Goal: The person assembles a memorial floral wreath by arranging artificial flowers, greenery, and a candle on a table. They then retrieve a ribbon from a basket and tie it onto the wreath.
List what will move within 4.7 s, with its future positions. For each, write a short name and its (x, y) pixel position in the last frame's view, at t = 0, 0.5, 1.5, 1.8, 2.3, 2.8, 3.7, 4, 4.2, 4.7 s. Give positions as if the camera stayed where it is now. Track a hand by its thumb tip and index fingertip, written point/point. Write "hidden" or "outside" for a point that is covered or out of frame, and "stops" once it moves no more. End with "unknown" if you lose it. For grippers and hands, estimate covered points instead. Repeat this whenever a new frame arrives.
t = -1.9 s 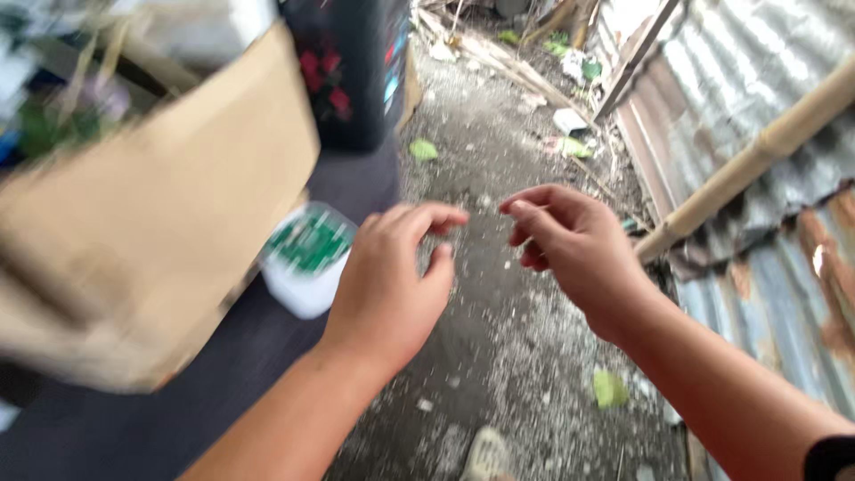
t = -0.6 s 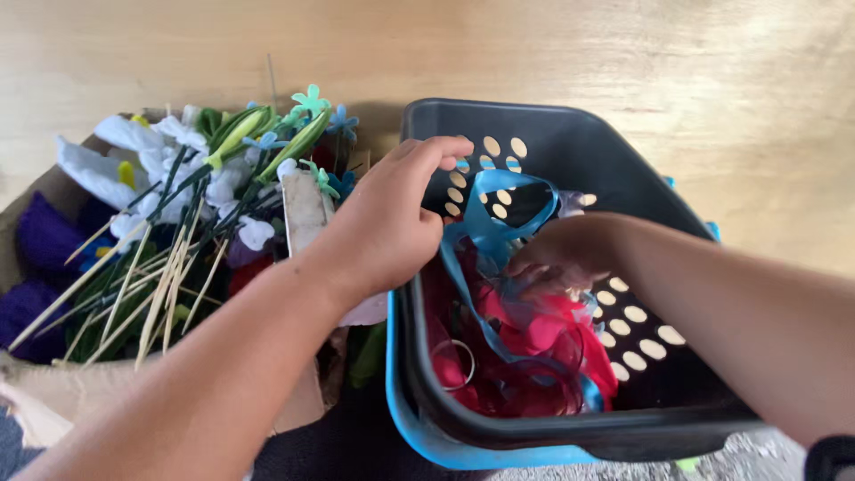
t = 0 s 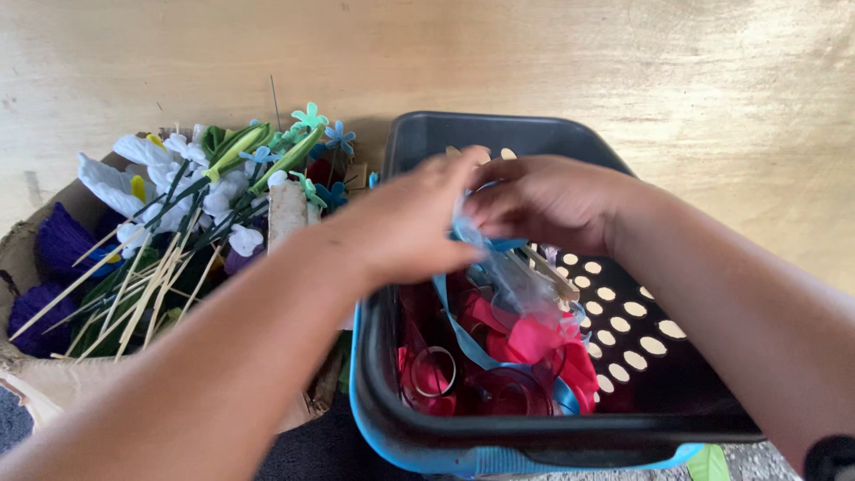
blue satin ribbon: (474, 247) (473, 237) (493, 338) (472, 354) (526, 377) (612, 359) outside outside outside (611, 428)
maroon sheer ribbon: (468, 374) (484, 425) (445, 315) (420, 332) (442, 296) (447, 329) (457, 365) (459, 374) (459, 354) (472, 340)
left hand: (457, 246)/(472, 158) (435, 361)/(436, 361) outside/(457, 475) outside (457, 446)/(455, 400) (457, 466)/(475, 372) outside/(469, 463) outside outside/(465, 475) outside/(483, 420)
right hand: (478, 209)/(461, 189) (507, 245)/(506, 217) outside/(503, 450) (468, 293)/(454, 254) (486, 353)/(482, 347) (546, 439)/(516, 429) (499, 419)/(490, 408) (485, 445)/(491, 445) (490, 364)/(475, 358) (610, 347)/(623, 357)

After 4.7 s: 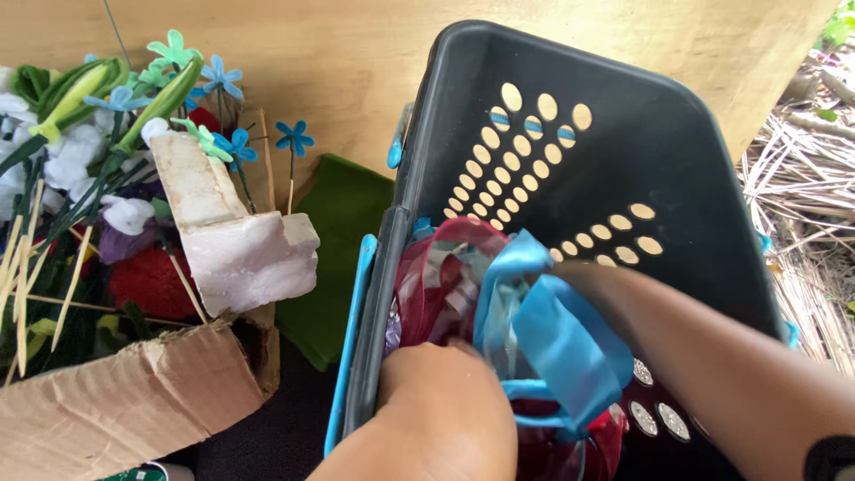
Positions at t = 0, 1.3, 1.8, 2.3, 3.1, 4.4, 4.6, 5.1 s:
black plastic basket: (568, 254) (549, 274) (553, 317) (573, 297) (550, 331) (560, 344) (564, 341) (564, 314)
blue satin ribbon: (554, 334) (467, 196) (499, 183) (530, 226) (485, 270) (408, 205) (449, 254) (412, 229)
red satin ribbon: (601, 434) (601, 434) (601, 434) (601, 434) (601, 434) (524, 224) (496, 355) (521, 265)
maroon sheer ribbon: (434, 281) (419, 290) (406, 255) (405, 187) (400, 203) (360, 195) (362, 224) (362, 224)
gold ribbon roll in plastic wrap: hidden hidden hidden hidden hidden (514, 313) (514, 313) (479, 251)
left hand: (463, 441)/(452, 354) (420, 266)/(443, 261) (429, 208)/(449, 160) (471, 321)/(519, 296) (464, 245)/(479, 223) (430, 201)/(465, 192) (504, 256)/(544, 255) (460, 248)/(490, 204)
right hand: (542, 267)/(551, 274) (636, 252)/(617, 209) (646, 252)/(620, 200) (648, 254)/(622, 202) (649, 249)/(629, 201) (647, 248)/(632, 231) (648, 249)/(632, 236) (639, 239)/(630, 225)

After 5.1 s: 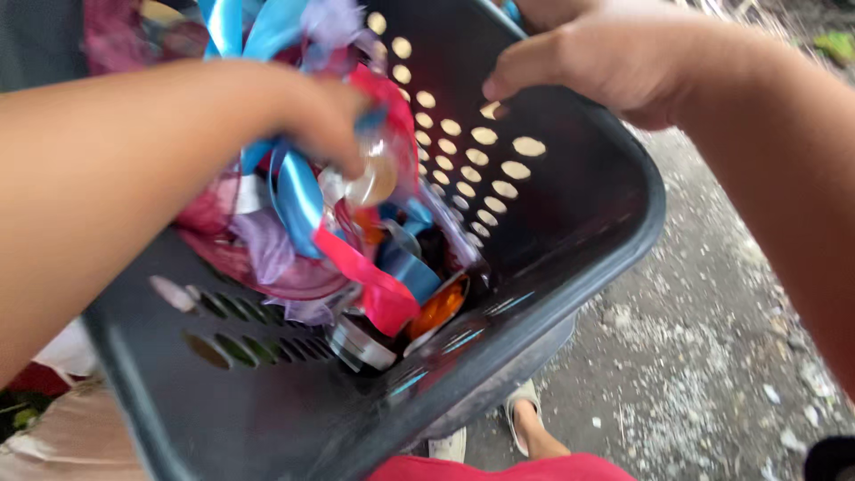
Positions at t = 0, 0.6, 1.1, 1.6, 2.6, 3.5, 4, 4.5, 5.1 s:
black plastic basket: (361, 234) (343, 205) (334, 208) (314, 199) (331, 206) (325, 193) (312, 190) stops
blue satin ribbon: (294, 187) (252, 159) (244, 82) (197, 69) (307, 143) (307, 143) (307, 143) (231, 0) (40, 96)
maroon sheer ribbon: (214, 220) (214, 220) (214, 220) (214, 220) (214, 220) (248, 256) (220, 98) (248, 143) (226, 260)
lilac sheer ribbon: (267, 247) (267, 247) (267, 247) (267, 247) (267, 247) (267, 247) (267, 247) (375, 106) (320, 152)
gold ribbon roll in plastic wrap: (371, 176) (255, 28) (316, 127) (316, 127) hidden hidden hidden hidden hidden
left hand: (355, 183)/(371, 119) (252, 79)/(281, 36) (301, 324)/(367, 275) (280, 159)/(295, 130) (391, 289)/(397, 239) (293, 214)/(272, 193) (242, 9)/(270, 50) (127, 9)/(175, 43) (308, 173)/(288, 171)
right hand: (490, 89)/(486, 75) (441, 64)/(415, 33) (442, 69)/(430, 56) (435, 67)/(419, 23) (435, 66)/(407, 35) (435, 57)/(413, 20) (267, 163)/(232, 103) outside (330, 102)/outside

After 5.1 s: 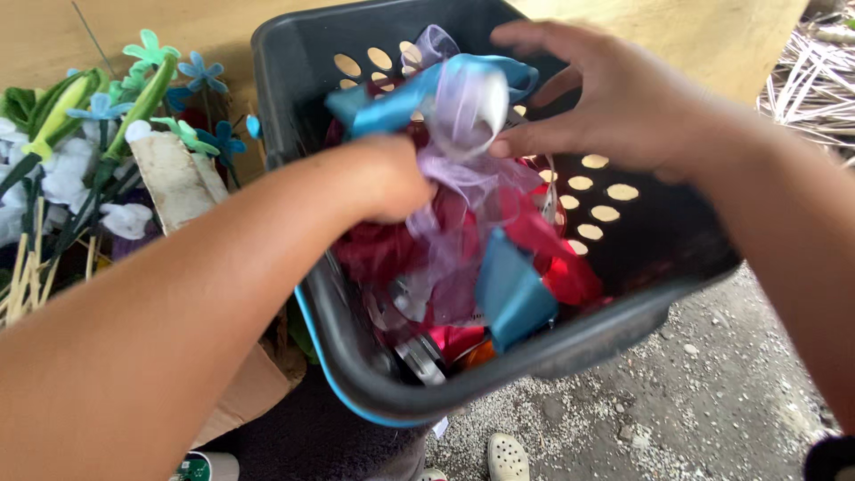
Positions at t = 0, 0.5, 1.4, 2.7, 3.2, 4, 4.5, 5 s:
black plastic basket: (481, 220) (475, 196) (514, 207) stops
blue satin ribbon: (414, 94) (414, 94) (445, 115) hidden hidden (415, 98) stops
lilac sheer ribbon: (461, 187) (458, 148) hidden outside outside outside outside (312, 60)
white sheer ribbon: hidden hidden hidden hidden hidden (475, 84) (691, 11) outside
left hand: (434, 199)/(414, 193) (415, 194)/(411, 203) unknown
right hand: (507, 153)/(501, 47) (529, 92)/(544, 82) (485, 111)/(463, 94) unknown

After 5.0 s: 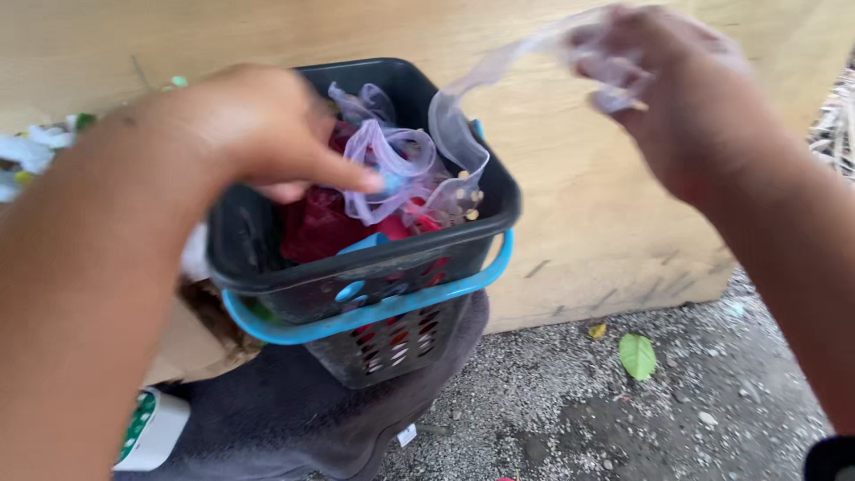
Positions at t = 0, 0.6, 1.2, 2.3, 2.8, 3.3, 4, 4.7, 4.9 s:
white sheer ribbon: (488, 73) (79, 218) outside outside outside outside outside outside outside
left hand: (373, 188)/(313, 132) outside outside unknown
right hand: (631, 18)/(604, 29) (326, 210)/(333, 195) outside unknown

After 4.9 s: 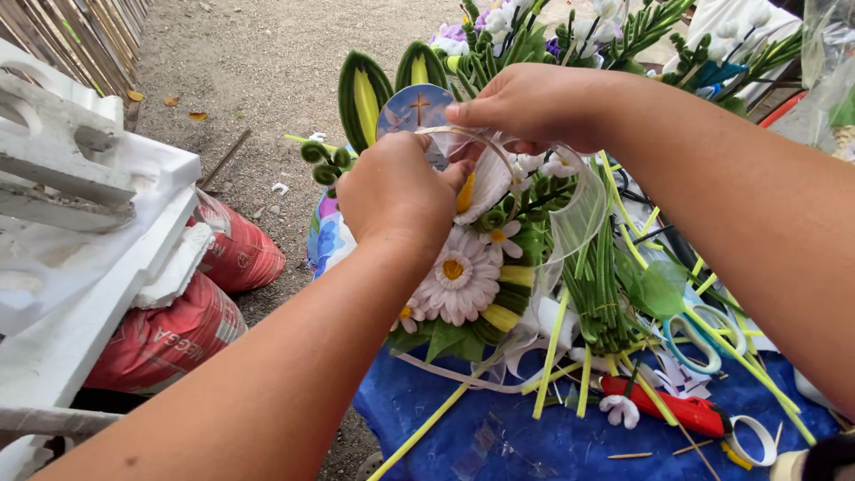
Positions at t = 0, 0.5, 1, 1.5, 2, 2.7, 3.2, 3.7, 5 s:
white sheer ribbon: (568, 214) (543, 203) (430, 145) (398, 149) (392, 162) (393, 168) (435, 148) (392, 144) (406, 103)
left hand: (466, 168)/(426, 156) (435, 160)/(416, 165) (349, 159)/(353, 161) (267, 174)/(264, 189) (277, 223)/(273, 230) (285, 217)/(300, 247) (257, 180)/(282, 203) (116, 167)/(140, 195) (192, 21)/outside
right hand: (450, 118)/(475, 153) (472, 151)/(458, 113) (459, 122)/(464, 102) (502, 147)/(479, 98) (441, 131)/(476, 105) (546, 130)/(541, 129) (579, 248)/(566, 258) outside outside

